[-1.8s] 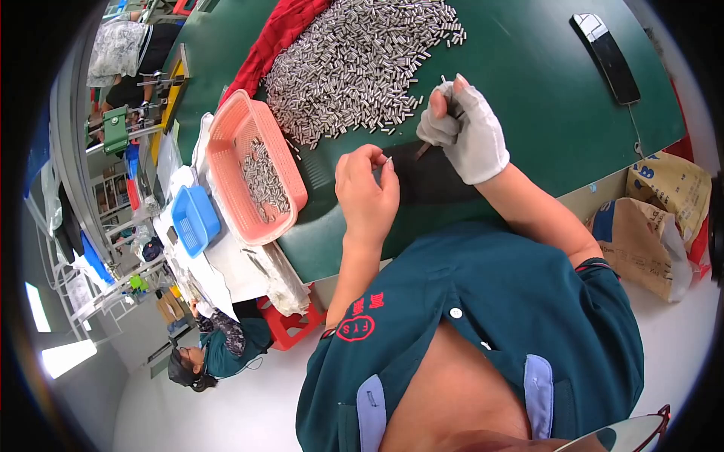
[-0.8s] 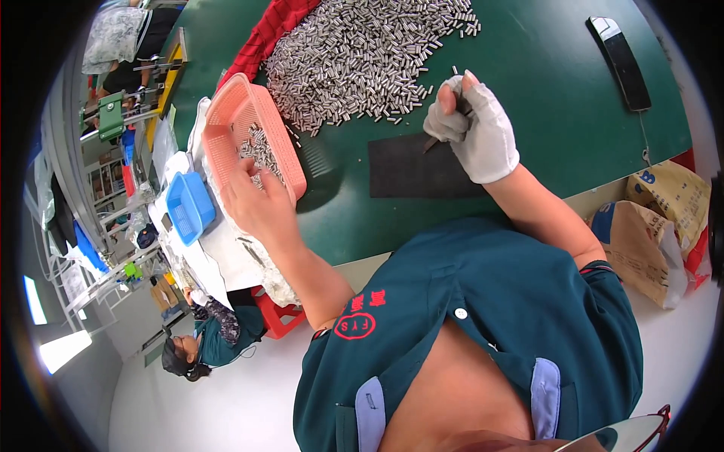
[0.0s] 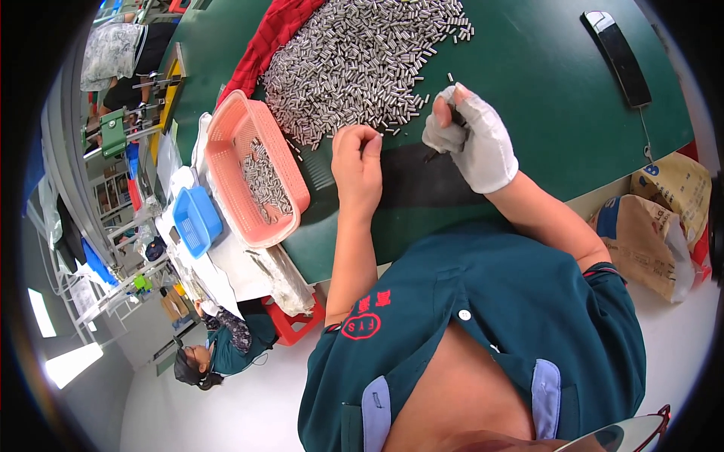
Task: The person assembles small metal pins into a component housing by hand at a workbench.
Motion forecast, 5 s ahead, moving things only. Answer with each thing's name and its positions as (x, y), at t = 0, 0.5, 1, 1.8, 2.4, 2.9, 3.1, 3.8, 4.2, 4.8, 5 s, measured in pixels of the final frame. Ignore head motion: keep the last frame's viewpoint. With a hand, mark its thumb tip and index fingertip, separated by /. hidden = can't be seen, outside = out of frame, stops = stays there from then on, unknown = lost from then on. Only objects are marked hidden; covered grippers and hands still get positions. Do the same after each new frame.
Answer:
small metal blade tool: (432, 156) (431, 155) (433, 155) (423, 146) (422, 146) (419, 149) (420, 149) (421, 152) (427, 153) (435, 155) (435, 156)
small silver metal pin: (381, 134) (381, 150) (399, 154) (413, 154) (412, 154) (411, 155) (411, 155) (404, 155) (389, 161) (394, 171) (396, 169)
left hand: (378, 137)/(373, 137) (378, 151)/(375, 146) (396, 155)/(395, 153) (410, 157)/(405, 159) (408, 158)/(405, 159) (409, 159)/(406, 159) (410, 158)/(407, 160) (398, 157)/(396, 156) (385, 163)/(384, 159) (388, 168)/(383, 170) (392, 168)/(386, 169)
right hand: (459, 87)/(451, 121) (457, 87)/(449, 124) (458, 85)/(450, 124) (458, 79)/(446, 114) (453, 75)/(437, 116) (436, 85)/(427, 124) (428, 93)/(419, 129) (445, 88)/(432, 126) (456, 105)/(446, 135) (402, 170)/(401, 163) (401, 171)/(399, 163)

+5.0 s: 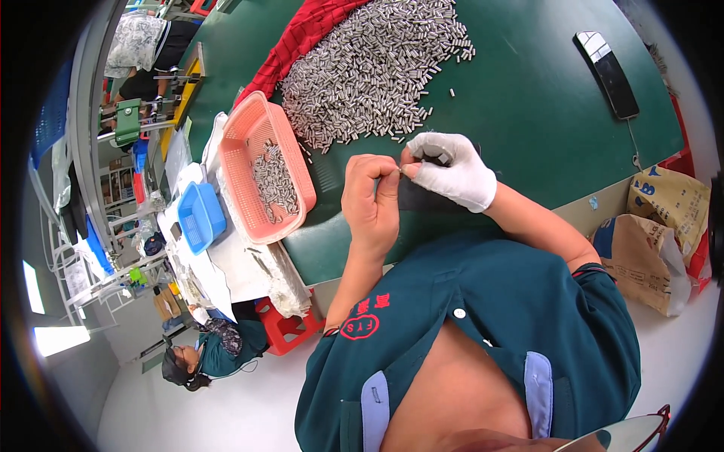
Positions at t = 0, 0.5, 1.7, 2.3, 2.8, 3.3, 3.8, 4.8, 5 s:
small silver metal pin: (400, 169) (401, 164) (355, 170) hidden hidden hidden hidden hidden hidden
small silver metal pin: hidden hidden hidden hidden (401, 142) (409, 158) (421, 165) stops
left hand: (397, 169)/(392, 169) (395, 165)/(389, 165) (356, 175)/(349, 175) (304, 168)/(297, 164) (394, 142)/(393, 138) (404, 159)/(401, 157) (417, 169)/(415, 165) stops
right hand: (405, 171)/(404, 165) (406, 167)/(404, 163) (424, 146)/(423, 149) (425, 141)/(423, 144) (431, 136)/(427, 137) (432, 125)/(430, 134) (457, 109)/(439, 131) (463, 98)/(432, 130) (454, 104)/(429, 136)

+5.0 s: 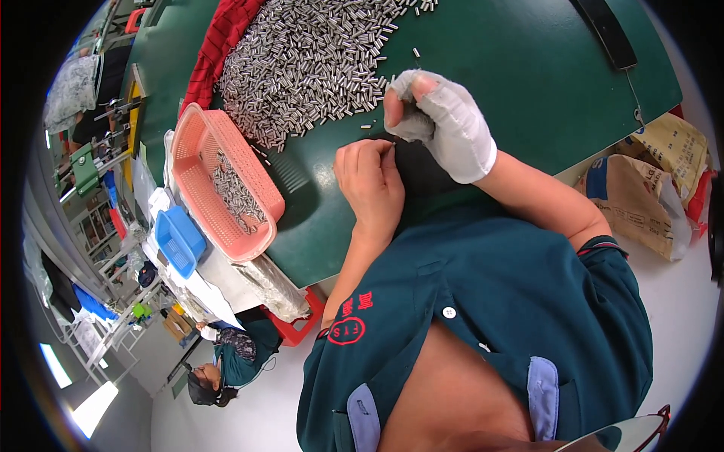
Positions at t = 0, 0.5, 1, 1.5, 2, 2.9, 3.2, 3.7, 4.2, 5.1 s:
small metal blade tool: (399, 140) (396, 141) (416, 121) (406, 143) (407, 142) (389, 144) (387, 144) (386, 148) (389, 149) (394, 150)
small silver metal pin: (394, 145) (394, 144) (356, 160) (366, 163) (367, 161) (384, 148) (383, 149) (383, 149) (383, 154) (353, 171)
left hand: (389, 149)/(387, 147) (386, 147)/(384, 146) (352, 161)/(349, 157) (360, 164)/(356, 164) (359, 161)/(356, 163) (380, 151)/(376, 152) (381, 152)/(376, 151) (380, 154)/(376, 153) (380, 154)/(378, 154) (352, 172)/(345, 171)
right hand: (419, 72)/(394, 115) (420, 70)/(398, 115) (382, 142)/(380, 138) (371, 162)/(368, 159) (374, 162)/(370, 158) (414, 67)/(405, 109) (409, 69)/(403, 111) (393, 76)/(392, 118) (378, 118)/(376, 150) (416, 72)/(412, 116)

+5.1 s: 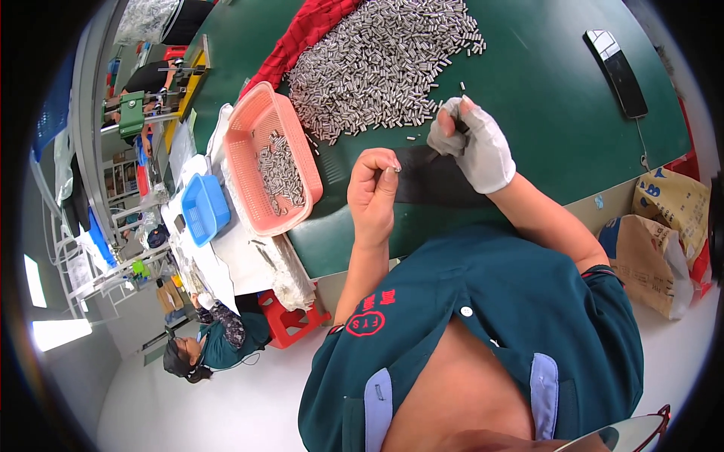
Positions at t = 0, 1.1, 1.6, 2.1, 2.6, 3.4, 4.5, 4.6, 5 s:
small silver metal pin: hidden (412, 135) (402, 145) (420, 163) (421, 164) (420, 164) (417, 162) (411, 161) (397, 173)
left hand: (395, 169)/(390, 167) (407, 137)/(403, 133) (401, 143)/(399, 142) (416, 164)/(412, 164) (417, 165)/(414, 166) (416, 166)/(414, 167) (412, 163)/(409, 162) (407, 161)/(404, 162) (394, 170)/(389, 170)
right hand: (462, 98)/(453, 132) (464, 96)/(455, 131) (463, 98)/(454, 132) (480, 88)/(465, 125) (460, 93)/(448, 126) (452, 92)/(443, 131) (455, 93)/(448, 130) (459, 98)/(452, 129) (409, 170)/(405, 167)

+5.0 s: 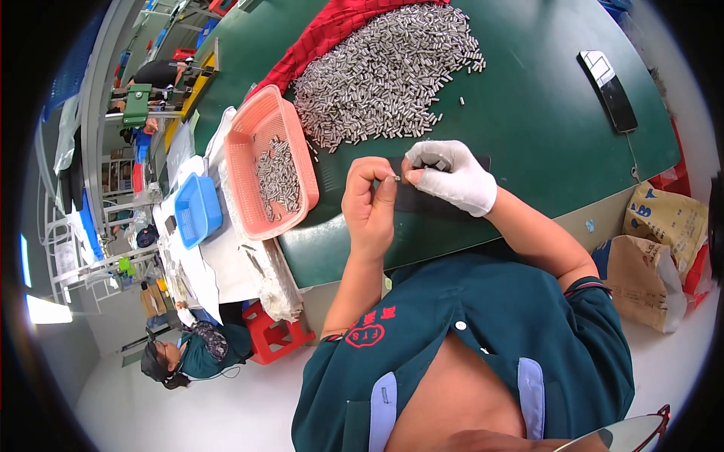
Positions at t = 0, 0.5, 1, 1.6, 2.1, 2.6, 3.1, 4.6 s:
small silver metal pin: (396, 179) (405, 177) (379, 170) hidden hidden hidden hidden hidden
left hand: (393, 176)/(389, 176) (399, 177)/(394, 177) (373, 175)/(361, 172) (294, 196)/(270, 179) (291, 200)/(271, 179) (345, 169)/(339, 156) (408, 141)/(406, 137) (417, 181)/(414, 168)
right hand: (408, 176)/(405, 174) (410, 179)/(406, 177) (423, 160)/(421, 161) (438, 152)/(438, 155) (438, 150)/(438, 154) (443, 150)/(439, 158) (448, 136)/(444, 149) (455, 113)/(452, 137)

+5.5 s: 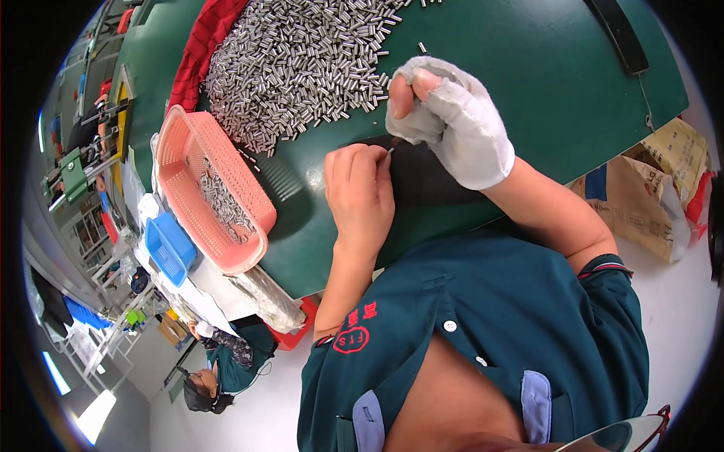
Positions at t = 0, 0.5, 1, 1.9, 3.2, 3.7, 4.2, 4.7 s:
small silver metal pin: (390, 150) (390, 151) (388, 152) (388, 152) (362, 172) (370, 162) (378, 145) hidden
left hand: (384, 159)/(383, 154) (383, 158)/(382, 154) (383, 160)/(382, 155) (383, 157)/(382, 154) (356, 174)/(349, 176) (361, 167)/(356, 170) (366, 160)/(360, 162) (234, 208)/(229, 210)
right hand: (416, 69)/(405, 111) (418, 63)/(399, 113) (438, 47)/(394, 109) (400, 103)/(383, 139) (369, 174)/(364, 168) (375, 160)/(368, 156) (384, 142)/(380, 137) (396, 139)/(402, 138)

